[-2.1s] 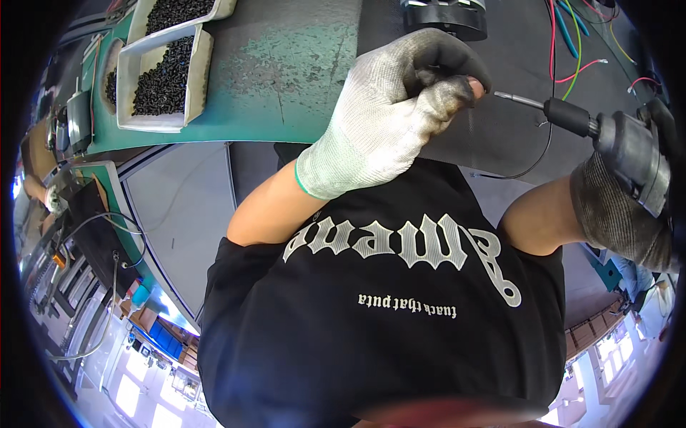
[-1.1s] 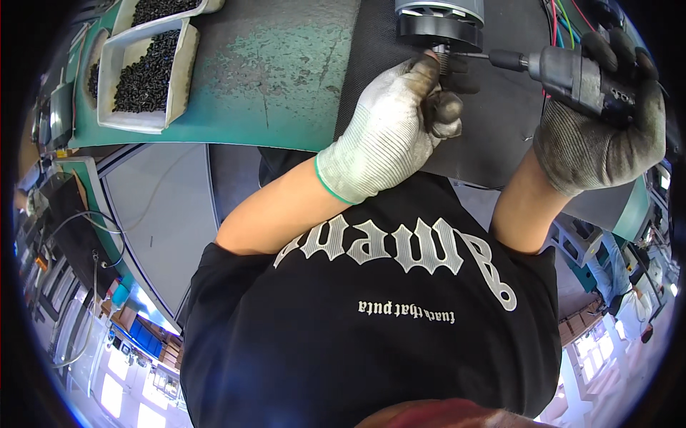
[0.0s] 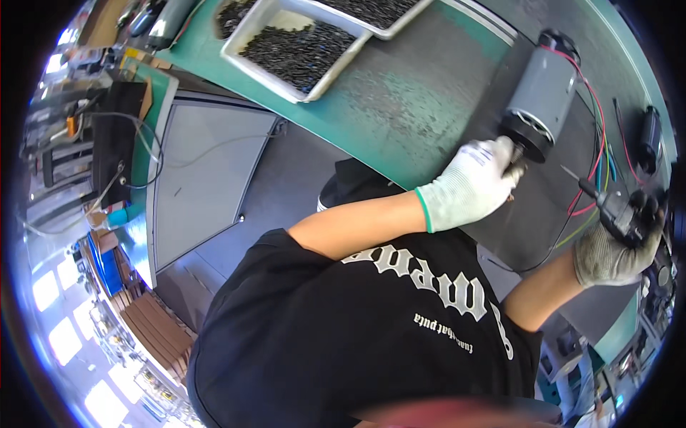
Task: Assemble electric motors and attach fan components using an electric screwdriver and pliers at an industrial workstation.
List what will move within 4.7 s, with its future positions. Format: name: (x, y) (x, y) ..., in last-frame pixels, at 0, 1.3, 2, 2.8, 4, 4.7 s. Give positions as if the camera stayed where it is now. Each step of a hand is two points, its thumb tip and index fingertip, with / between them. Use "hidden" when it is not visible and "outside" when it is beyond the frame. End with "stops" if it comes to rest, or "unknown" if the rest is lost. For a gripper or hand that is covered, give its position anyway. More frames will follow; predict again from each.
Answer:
black and grey power screwdriver: (620, 214) (625, 249) (598, 233) (592, 180) (637, 283) (660, 249)
blue-handled pliers: (608, 160) (608, 160) (608, 160) (608, 160) (608, 160) (641, 156)
grey electric motor with fan and wires: (541, 94) (533, 118) stops
small black screw: hidden (535, 159) (520, 180) hidden hidden hidden
left hand: (520, 165)/(507, 159) (526, 144)/(538, 140) (511, 164)/(520, 187) (517, 153)/(520, 170) outside (529, 39)/(528, 21)
right hand: (651, 228)/(655, 203) (654, 279)/(669, 240) (645, 262)/(646, 238) (609, 163)/(613, 142) (632, 261)/(639, 285) (627, 163)/(642, 140)

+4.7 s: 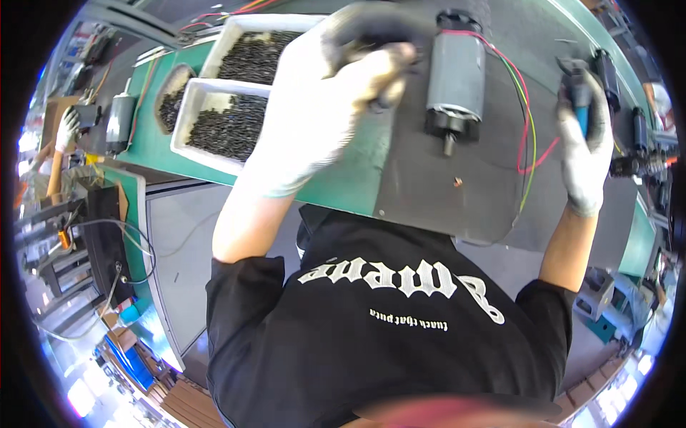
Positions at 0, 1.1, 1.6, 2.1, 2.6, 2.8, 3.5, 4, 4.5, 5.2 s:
blue-handled pliers: (577, 88) (526, 106) (529, 107) (525, 95) (554, 68) (592, 142) (592, 142) hidden hidden (555, 150)
grey electric motor with fan and wires: (457, 75) (457, 75) (457, 75) (457, 75) (464, 95) (518, 114) (514, 145) (521, 77) (547, 17) (547, 17)
grey electric motor with fan and wires: hidden hidden hidden hidden outside outside outside outside outside (446, 61)
small retaining ring: hidden (470, 89) (474, 88) (480, 76) hidden hidden hidden hidden hidden hidden
left hand: (395, 50)/(394, 30) (466, 79)/(470, 53) (472, 78)/(476, 53) (476, 59)/(474, 35) (511, 43)/(452, 5) (551, 166)/(524, 32) (510, 212)/(544, 111) (528, 209)/(542, 152) (327, 181)/(329, 168) (268, 33)/(260, 24)
right hand: (562, 103)/(571, 72) (529, 136)/(539, 72) (535, 139)/(542, 77) (538, 107)/(539, 66) (542, 86)/(532, 81) (577, 163)/(572, 118) (583, 134)/(597, 121) (531, 64)/(526, 62) (437, 2)/(446, 1) (466, 136)/(452, 144)

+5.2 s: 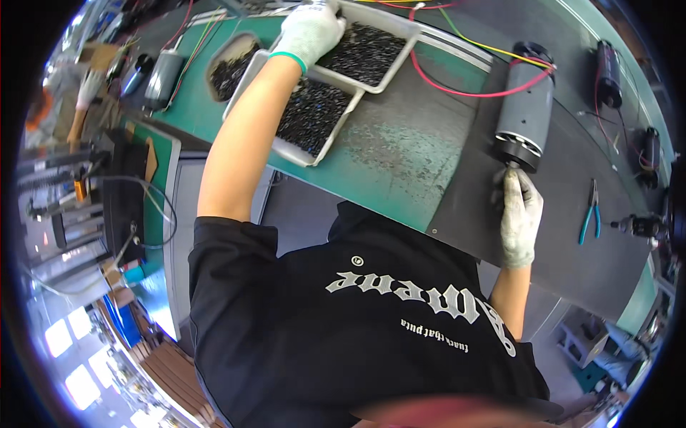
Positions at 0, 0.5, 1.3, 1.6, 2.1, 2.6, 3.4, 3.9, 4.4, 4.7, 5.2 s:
black and grey power screwdriver: (646, 226) (649, 211) (612, 228) (587, 233) (592, 207) (582, 194) (616, 231) (620, 249) (616, 244) (614, 246) (618, 259)
small black screw: hidden hidden (537, 191) (521, 221) (526, 190) hidden hidden hidden hidden hidden hidden
left hand: (338, 22)/(330, 10) (324, 20)/(313, 12) (527, 179)/(529, 187) (523, 219)/(513, 214) (506, 176)/(514, 187) (507, 171)/(513, 186) (326, 98)/(317, 93) (261, 95)/(253, 85) (268, 87)/(258, 80) (284, 84)/(278, 69) (500, 206)/(516, 192)
right hand: (521, 176)/(505, 179) (639, 213)/(642, 198) (638, 273)/(660, 255) (623, 260)/(630, 232) (613, 222)/(620, 199) (587, 185)/(600, 166) (631, 234)/(632, 216) (613, 234)/(629, 222) (615, 230)/(629, 216) (614, 233)/(628, 215) (635, 265)/(646, 248)

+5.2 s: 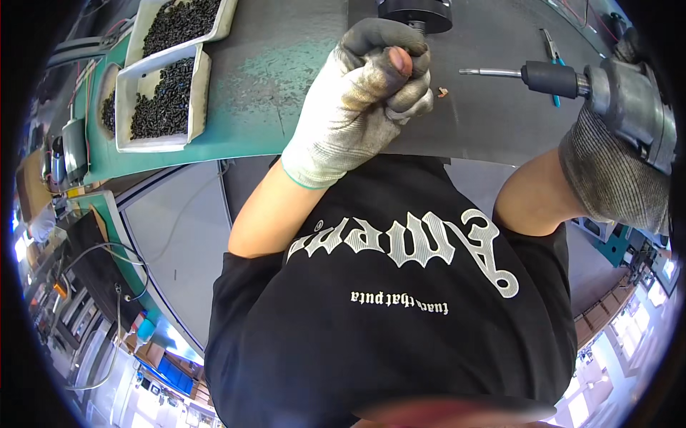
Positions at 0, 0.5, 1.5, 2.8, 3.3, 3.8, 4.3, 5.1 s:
black and grey power screwdriver: (627, 107) (592, 97) (531, 9) hidden hidden hidden hidden hidden
blue-handled pliers: (554, 56) (554, 56) (554, 56) (554, 56) (558, 56) (572, 64) (572, 65) outside
left hand: (397, 68)/(419, 42) (443, 86)/(444, 82) (438, 43)/(448, 58) (116, 84)/(112, 84) (115, 83)/(111, 92) (104, 93)/(109, 88) (98, 97)/(98, 95) outside

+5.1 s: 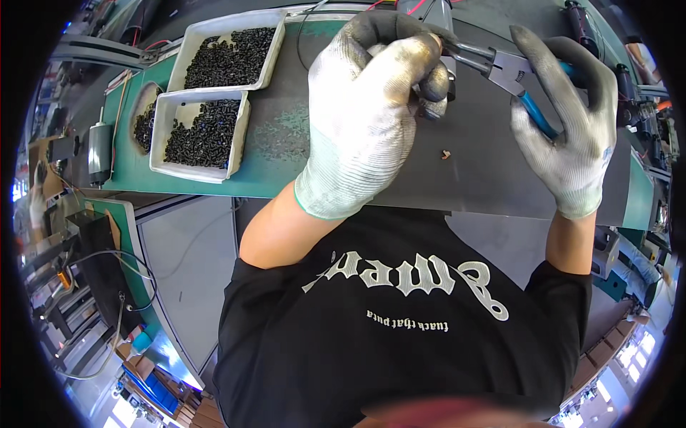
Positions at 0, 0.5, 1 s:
blue-handled pliers: (514, 77) (483, 31) (586, 117)
grey electric motor with fan and wires: (434, 21) (422, 46) (493, 96)
small retaining ring: (443, 45) (479, 67) (508, 90)
left hand: (433, 50)/(440, 53) outside (521, 170)/(554, 41)
right hand: (530, 97)/(525, 45) (482, 40)/(468, 34) (609, 152)/(588, 81)

